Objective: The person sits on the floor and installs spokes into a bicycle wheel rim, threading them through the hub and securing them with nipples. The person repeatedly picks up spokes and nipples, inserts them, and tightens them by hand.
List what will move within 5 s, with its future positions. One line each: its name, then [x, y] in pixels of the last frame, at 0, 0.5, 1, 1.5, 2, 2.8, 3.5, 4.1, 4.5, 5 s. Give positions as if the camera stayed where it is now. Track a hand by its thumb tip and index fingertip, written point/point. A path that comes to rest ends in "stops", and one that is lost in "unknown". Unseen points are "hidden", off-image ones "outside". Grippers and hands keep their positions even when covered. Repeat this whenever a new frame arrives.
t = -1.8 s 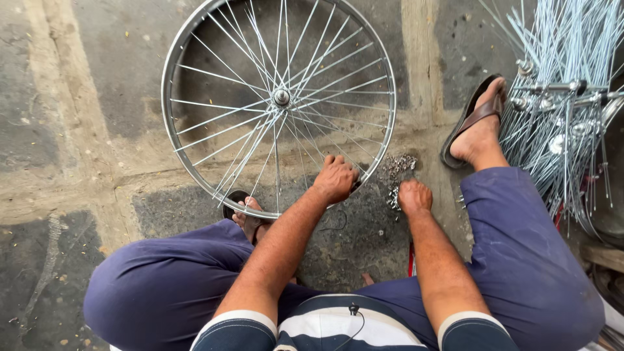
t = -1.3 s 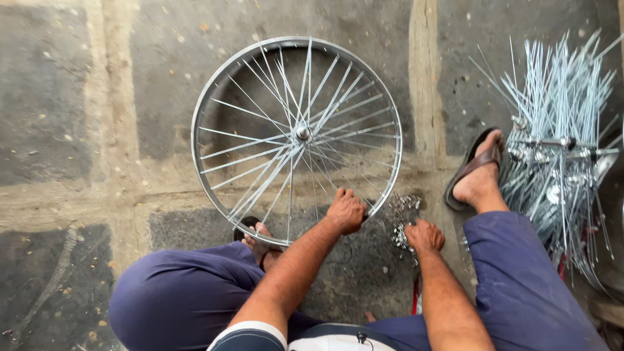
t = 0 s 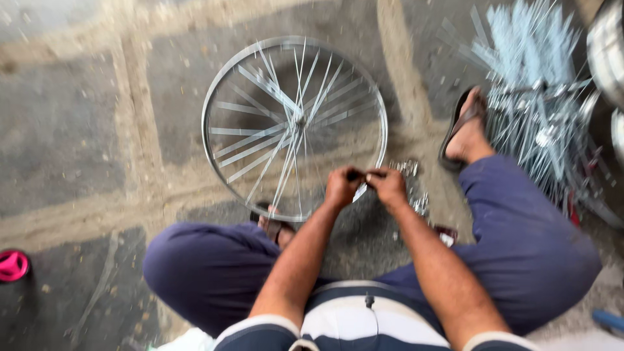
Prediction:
silver spoked bicycle wheel: [295, 127] [300, 132] [289, 141] [287, 137] [286, 136] [287, 135] [285, 140] stops
left hand: [363, 179]/[361, 175] [364, 191]/[358, 184] [355, 170]/[356, 163] [352, 195]/[355, 195] [362, 188]/[356, 193] [331, 188]/[322, 187] [346, 191]/[339, 190] stops
right hand: [368, 176]/[367, 172] [369, 190]/[367, 187] [374, 199]/[376, 197] [377, 188]/[380, 187] [380, 178]/[384, 178] [379, 175]/[383, 174] [370, 197]/[371, 192] [355, 206]/[365, 201] stops

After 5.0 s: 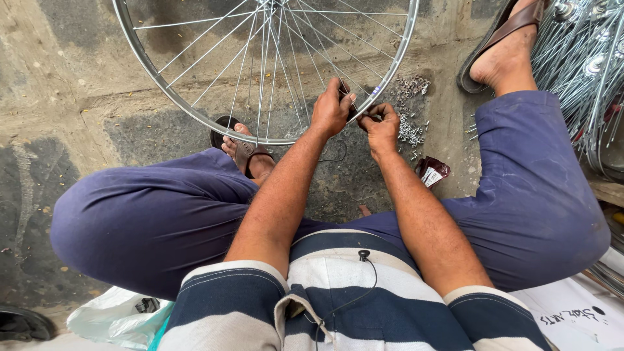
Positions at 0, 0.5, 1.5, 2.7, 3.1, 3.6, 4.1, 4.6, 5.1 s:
silver spoked bicycle wheel: [268, 6] [273, 2] outside outside outside outside outside outside [288, 8]
left hand: [353, 96]/[344, 92] [358, 108]/[347, 92] [361, 112]/[349, 93] [365, 111]/[354, 91] [356, 102]/[350, 85] [364, 103]/[363, 105] [370, 106]/[367, 105] [375, 105]/[370, 106] [376, 97]/[375, 100]
right hand: [359, 117]/[370, 115] [359, 116]/[361, 115] [419, 114]/[418, 113] [424, 99]/[424, 100] [392, 104]/[394, 98] [385, 106]/[387, 96] [390, 101]/[393, 92] [392, 100]/[395, 92] [400, 100]/[402, 88]

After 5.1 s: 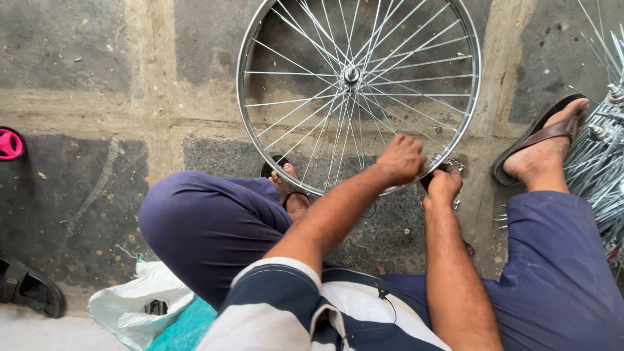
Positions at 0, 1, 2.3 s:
left hand: [416, 161]/[414, 163] [366, 109]/[365, 104] [331, 131]/[330, 129]

